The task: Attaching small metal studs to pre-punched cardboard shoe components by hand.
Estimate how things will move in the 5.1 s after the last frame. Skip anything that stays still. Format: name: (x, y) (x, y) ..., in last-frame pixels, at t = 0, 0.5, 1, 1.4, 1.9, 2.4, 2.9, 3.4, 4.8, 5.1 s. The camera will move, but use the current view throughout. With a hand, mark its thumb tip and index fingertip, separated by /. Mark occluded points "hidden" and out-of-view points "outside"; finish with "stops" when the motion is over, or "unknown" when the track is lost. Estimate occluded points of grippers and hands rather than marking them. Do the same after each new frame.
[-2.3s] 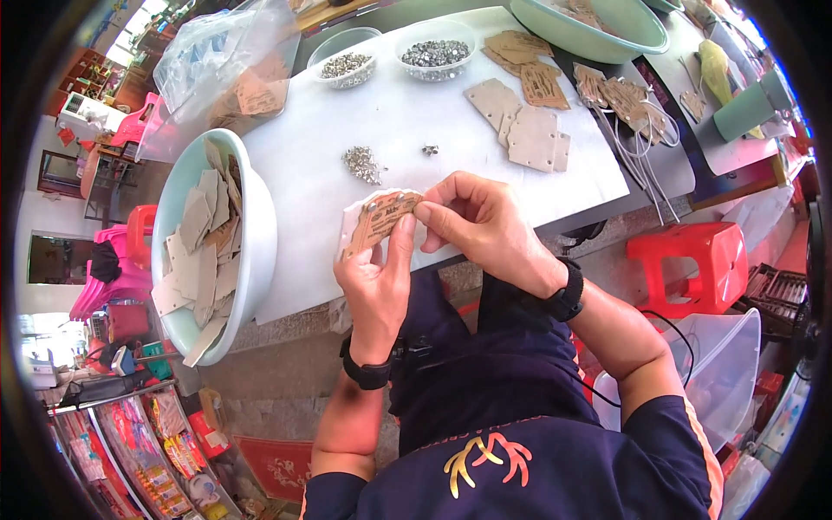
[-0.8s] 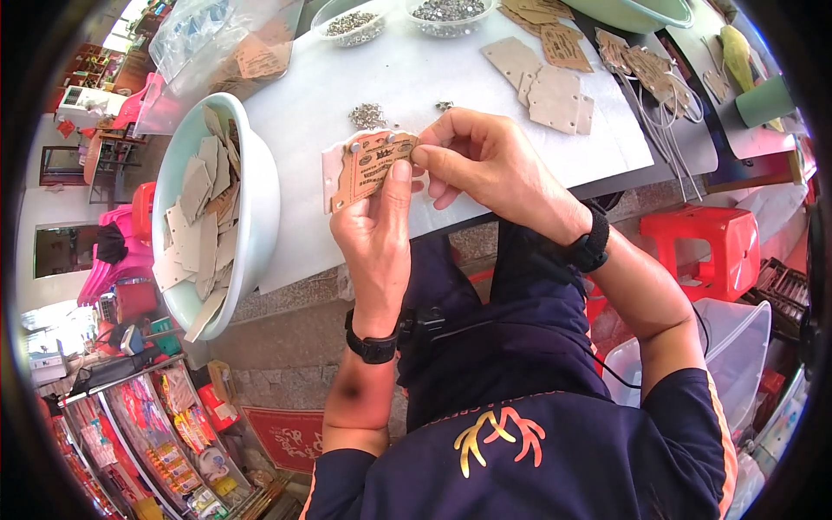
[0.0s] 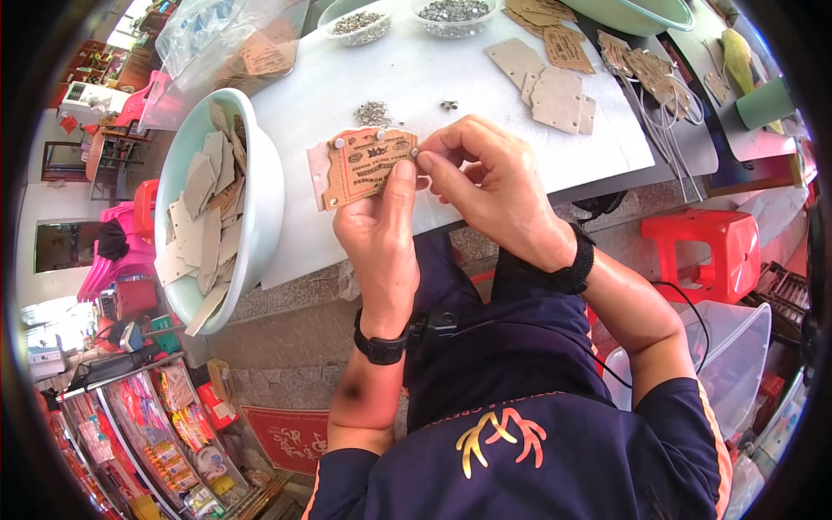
printed brown cardboard piece with metal studs: (365, 166) (369, 158) (385, 147) (379, 133) (372, 135) (367, 135) (366, 140) (367, 143) (412, 181) (423, 193)
left hand: (404, 168)/(402, 145) (407, 165)/(405, 142) (414, 166)/(424, 148) (435, 164)/(443, 145) (424, 165)/(446, 167) (423, 171)/(444, 183) (424, 175)/(442, 190) (427, 175)/(447, 196) (454, 213)/(463, 192) (458, 220)/(467, 190)
right hand: (427, 161)/(433, 156) (439, 144)/(426, 139) (442, 131)/(438, 148) (443, 129)/(433, 146) (439, 140)/(433, 155) (442, 139)/(435, 162) (442, 141)/(433, 165) (443, 145)/(431, 164) (458, 249)/(448, 195) (459, 249)/(454, 205)

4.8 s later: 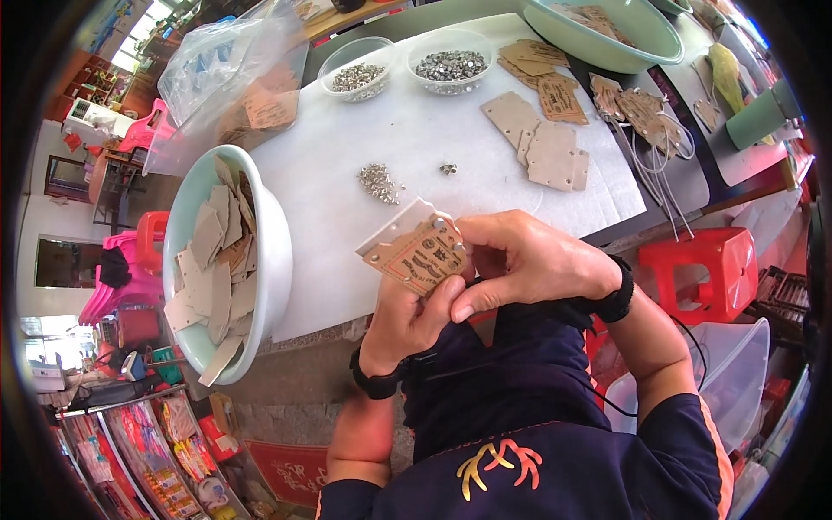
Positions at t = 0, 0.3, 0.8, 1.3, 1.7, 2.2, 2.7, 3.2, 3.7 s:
printed brown cardboard piece with metal studs: (416, 250) (426, 260) (433, 253) (396, 213) (407, 209) (409, 205) (452, 240) (476, 290) (478, 296)
left hand: (455, 278)/(463, 258) (459, 283)/(467, 255) (458, 273)/(468, 246) (440, 244)/(455, 258) (459, 253)/(463, 249) (447, 246)/(442, 217) (439, 243)/(435, 225) (438, 252)/(448, 234) (447, 252)/(440, 252)
right hand: (460, 315)/(449, 262) (461, 316)/(455, 271) (459, 304)/(438, 263) (464, 239)/(447, 234) (461, 228)/(452, 230) (466, 227)/(452, 225) (465, 233)/(449, 219) (472, 246)/(460, 225) (474, 251)/(463, 235)

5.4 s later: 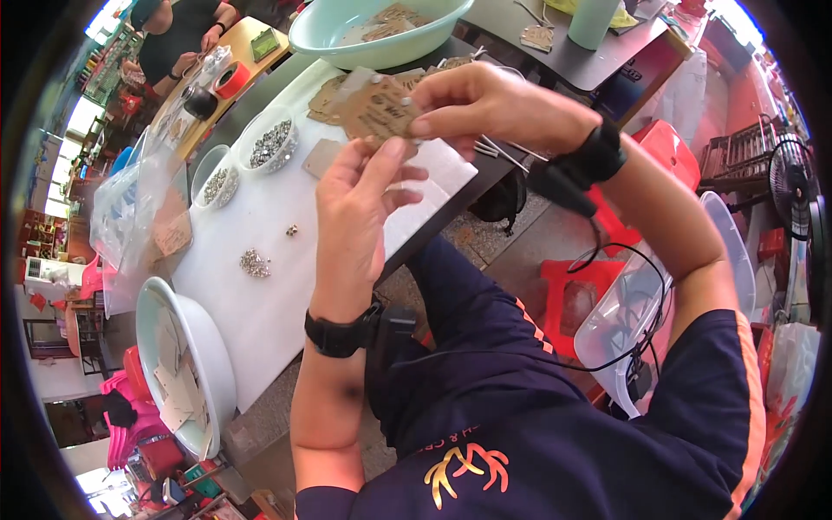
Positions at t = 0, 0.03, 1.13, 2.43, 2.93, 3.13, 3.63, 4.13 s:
printed brown cardboard piece with metal studs: (377, 108) (392, 101) (510, 117) (511, 120) stops
left hand: (390, 143)/(393, 140) (400, 133)/(401, 129) (504, 108)/(491, 129) (503, 110)/(496, 137) stops
right hand: (414, 130)/(413, 134) (433, 123)/(433, 129) (541, 110)/(562, 130) (535, 122)/(558, 136) (536, 127)/(558, 138) (535, 122)/(556, 135) stops

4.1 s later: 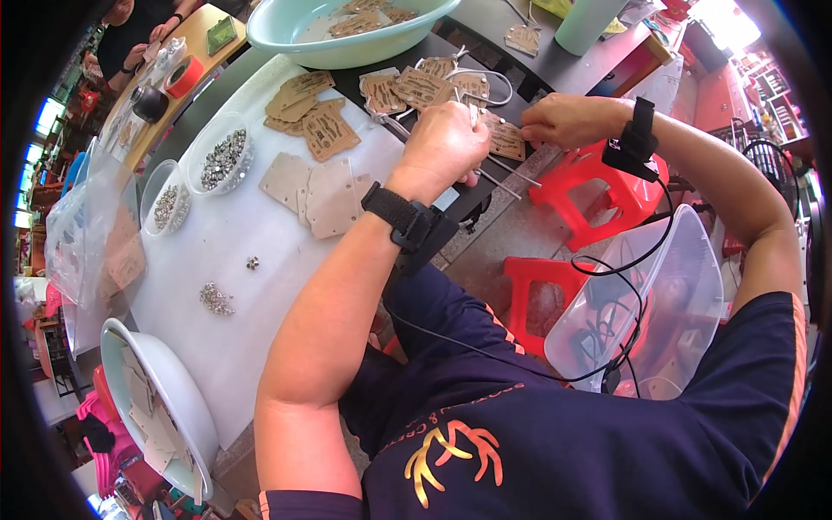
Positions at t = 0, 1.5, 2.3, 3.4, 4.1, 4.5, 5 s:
printed brown cardboard piece with metal studs: (495, 136) (490, 135) (485, 92) (291, 236) (271, 288) (317, 317) (329, 338)
left hand: (487, 127)/(475, 152) (486, 125)/(469, 150) (504, 102)/(491, 123) (266, 310)/(254, 271) (238, 346)/(224, 314) (287, 360)/(252, 363) (301, 375)/(277, 375)
right hand: (523, 134)/(540, 143) (526, 138)/(535, 142) (549, 101)/(532, 112) (280, 264)/(288, 241) (246, 320)/(254, 310) (258, 322)/(259, 333) (272, 345)/(262, 348)

